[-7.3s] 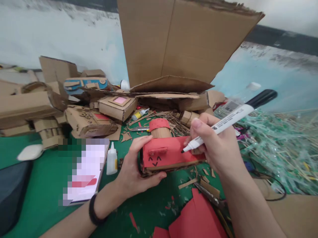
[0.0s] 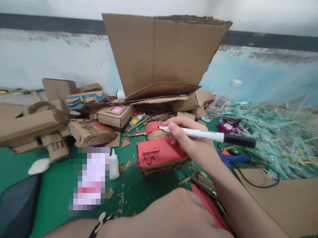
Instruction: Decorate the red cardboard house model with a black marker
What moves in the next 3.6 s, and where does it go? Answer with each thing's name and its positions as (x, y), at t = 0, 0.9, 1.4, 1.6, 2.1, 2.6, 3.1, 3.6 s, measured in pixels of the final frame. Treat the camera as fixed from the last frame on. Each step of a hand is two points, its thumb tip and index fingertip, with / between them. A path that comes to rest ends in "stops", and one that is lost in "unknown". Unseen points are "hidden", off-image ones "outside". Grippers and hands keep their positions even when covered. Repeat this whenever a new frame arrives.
white marker with black cap: (209, 136) (210, 133) (222, 130) (227, 134) (230, 137) (225, 138) (219, 123) (223, 123)
right hand: (167, 124)/(164, 129) (171, 121)/(165, 124) (190, 115)/(180, 115) (187, 122)/(180, 117) (174, 128)/(170, 130) (174, 122)/(173, 130) (178, 117)/(175, 138) (183, 115)/(188, 130)

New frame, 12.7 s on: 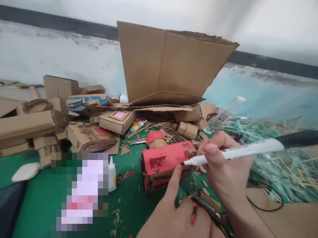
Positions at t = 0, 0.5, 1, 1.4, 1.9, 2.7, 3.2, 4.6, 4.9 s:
white marker with black cap: (251, 149) (239, 151) (245, 167) (238, 143) (235, 144) (238, 144) (238, 145) (233, 145) (234, 146)
left hand: (206, 221)/(197, 230) (210, 216)/(196, 225) (207, 215)/(193, 219) (204, 218)/(192, 215) (207, 222)/(196, 212) (208, 225)/(197, 214) (209, 226)/(197, 214) (198, 219)/(198, 214) (196, 217)/(200, 215)
right hand: (198, 141)/(208, 157) (191, 140)/(200, 156) (199, 141)/(195, 140) (184, 137)/(197, 152) (182, 140)/(195, 156) (185, 140)/(195, 159) (183, 139)/(196, 156) (188, 137)/(192, 154) (187, 138)/(189, 154)

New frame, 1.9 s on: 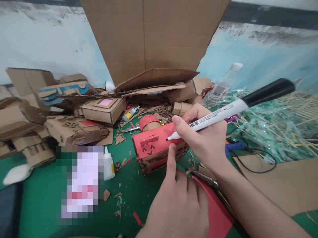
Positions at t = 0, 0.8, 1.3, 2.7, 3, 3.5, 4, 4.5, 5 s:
white marker with black cap: (229, 111) (232, 110) (232, 111) (227, 112) (228, 113) (234, 110) (223, 104) (238, 105) (252, 164)
red-topped cardboard house model: (159, 145) (159, 145) (159, 145) (159, 145) (159, 145) (159, 145) (166, 155) (169, 154) (173, 151)
left hand: (203, 192)/(193, 185) (204, 195)/(194, 187) (206, 195)/(194, 187) (196, 191)/(195, 187) (193, 189)/(198, 186) (196, 190)/(193, 184) (159, 168)/(142, 147) (158, 185)/(149, 161) (165, 169)/(160, 141)
right hand: (170, 117)/(186, 132) (174, 117)/(186, 135) (171, 116)/(187, 132) (177, 112)/(183, 131) (176, 114)/(180, 131) (176, 112)/(182, 130) (177, 106)/(189, 130) (186, 99)/(188, 116) (214, 138)/(189, 114)

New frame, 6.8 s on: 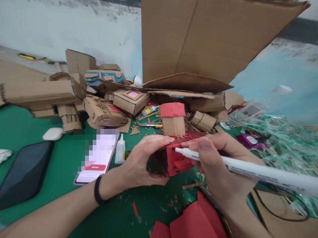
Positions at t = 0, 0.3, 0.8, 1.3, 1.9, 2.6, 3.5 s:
white marker with black cap: (253, 171) (253, 170) (256, 171) (267, 173) (292, 179) outside (290, 227)
red-topped cardboard house model: (180, 155) (180, 155) (180, 154) (175, 147) (180, 149) (182, 146) (175, 152)
left hand: (172, 177)/(172, 140) (171, 176)/(172, 140) (170, 175)/(172, 139) (162, 149)/(151, 120) (163, 155)/(156, 126) (170, 159)/(157, 121) (165, 152)/(151, 123)
right hand: (195, 137)/(194, 159) (193, 136)/(192, 155) (204, 136)/(200, 151) unknown

